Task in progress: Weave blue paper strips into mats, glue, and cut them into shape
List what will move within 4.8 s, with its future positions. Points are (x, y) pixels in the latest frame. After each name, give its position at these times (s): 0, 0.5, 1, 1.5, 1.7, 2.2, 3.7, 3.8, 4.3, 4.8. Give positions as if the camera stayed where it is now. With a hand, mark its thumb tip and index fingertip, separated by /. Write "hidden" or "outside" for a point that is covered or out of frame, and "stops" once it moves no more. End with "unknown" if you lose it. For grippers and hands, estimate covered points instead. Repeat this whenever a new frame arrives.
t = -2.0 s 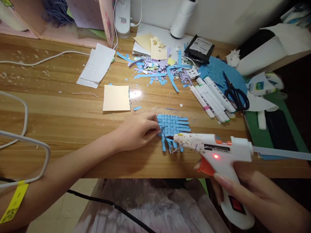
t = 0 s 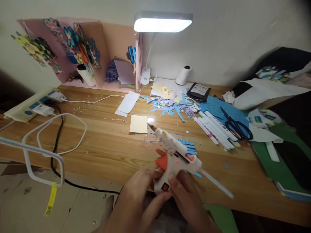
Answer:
white hot glue gun: (175, 159) (105, 121) (97, 118) stops
blue woven paper mat: (187, 150) (187, 150) (181, 154) (185, 153) (185, 153) (185, 151) (182, 150) stops
left hand: (165, 195)/(165, 182) (98, 139)/(98, 137) (92, 131)/(90, 131) (177, 153)/(177, 156) (180, 149)/(179, 152) (179, 153)/(181, 154) (174, 159)/(172, 159) stops
right hand: (169, 177)/(158, 169) (184, 174)/(176, 170) (199, 173)/(197, 170) (196, 172)/(194, 171) (195, 170)/(195, 172) (198, 165)/(198, 166) (189, 162)/(184, 160) (188, 162)/(183, 160) (183, 160)/(180, 157) (182, 159)/(182, 161)

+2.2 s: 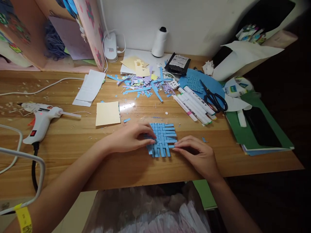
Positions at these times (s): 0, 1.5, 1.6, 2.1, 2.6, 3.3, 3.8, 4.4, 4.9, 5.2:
left hand: (155, 142)/(158, 141) (152, 147)/(150, 147) (152, 147)/(150, 148) (150, 147)/(153, 146) (150, 147)/(153, 146) (150, 140)/(152, 143) (151, 143)/(151, 147) (147, 141)/(149, 147) (144, 143)/(146, 148) (145, 142)/(146, 148)
right hand: (176, 148)/(176, 149) (167, 148)/(163, 146) (167, 148)/(162, 146) (161, 147)/(158, 144) (159, 146)/(160, 148) (157, 146)/(157, 150) (156, 147)/(157, 150) (157, 147)/(155, 149) (158, 146)/(155, 145) (157, 144)/(154, 145)

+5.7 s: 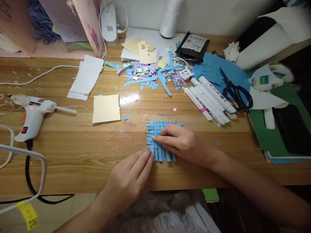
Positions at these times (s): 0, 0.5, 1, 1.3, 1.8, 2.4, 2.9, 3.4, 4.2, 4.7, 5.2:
left hand: (144, 170)/(153, 158) (148, 169)/(156, 156) (149, 167)/(155, 158) (150, 169)/(158, 157) (154, 173)/(164, 163) (154, 172)/(163, 163) (154, 173)/(163, 163) (153, 175)/(163, 163) (155, 169)/(167, 162) (156, 167)/(164, 164) (143, 151)/(146, 148)
right hand: (161, 142)/(155, 141) (162, 143)/(154, 140) (170, 150)/(162, 145) (168, 149)/(166, 147) (173, 148)/(171, 149) (169, 148)/(167, 146) (166, 148)/(167, 149) (166, 147)/(168, 149) (175, 149)/(174, 149) (173, 147)/(173, 152) (168, 148)/(162, 148)

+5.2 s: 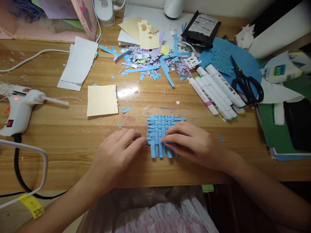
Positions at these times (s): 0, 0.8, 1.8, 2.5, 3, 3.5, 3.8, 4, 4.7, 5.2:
left hand: (142, 147)/(145, 144) (148, 144)/(145, 147) (147, 144)/(145, 148) (152, 150)/(150, 155) (156, 145)/(151, 154) (151, 149)/(147, 146) (151, 150)/(152, 144) (152, 151)/(154, 146) (149, 146)/(152, 146) (151, 145)/(151, 147)
right hand: (170, 144)/(162, 143) (167, 147)/(160, 140) (169, 143)/(166, 144) (168, 148)/(158, 145) (167, 149)/(159, 144) (166, 147)/(158, 144) (166, 148)/(157, 144) (166, 147)/(158, 144) (166, 148)/(159, 146) (169, 151)/(161, 149)

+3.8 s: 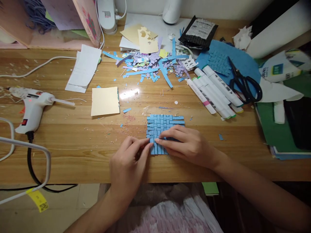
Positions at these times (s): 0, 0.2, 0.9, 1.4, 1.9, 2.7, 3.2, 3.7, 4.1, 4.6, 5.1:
white hot glue gun: (34, 103) (34, 103) (34, 103) (34, 103) (34, 103) (34, 103) (34, 103) (20, 106) (115, 131) (226, 161) (206, 173)
left hand: (150, 147)/(151, 142) (152, 148)/(154, 143) (149, 143)/(151, 143) (150, 142)/(151, 145) (147, 160)/(159, 148) (144, 162)/(165, 150) (141, 164)/(160, 148) (12, 130)/(13, 136) (102, 199)/(85, 214) (155, 170)/(158, 151) (151, 148)/(154, 143)
right hand: (165, 145)/(156, 142) (165, 145)/(157, 142) (165, 145)/(158, 143) (167, 148)/(160, 146) (166, 142)/(166, 141) (173, 142)/(167, 139) (175, 139)/(171, 139) (187, 115)/(184, 124) unknown

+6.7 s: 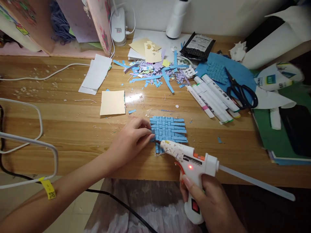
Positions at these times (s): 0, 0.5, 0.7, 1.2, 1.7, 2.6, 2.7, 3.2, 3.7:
left hand: (153, 136)/(154, 138) (153, 135)/(154, 137) (153, 135)/(154, 137) (152, 135)/(153, 138) (152, 135)/(152, 139) (152, 136)/(153, 139) (153, 135)/(154, 139) (151, 140)/(152, 141) (149, 148)/(155, 143)
right hand: (180, 174)/(182, 189) (180, 173)/(185, 197) (180, 174)/(184, 198) (182, 174)/(183, 195) (179, 175)/(184, 196) (177, 178)/(186, 203) (176, 177)/(187, 203) (178, 175)/(180, 191) (179, 172)/(173, 179)

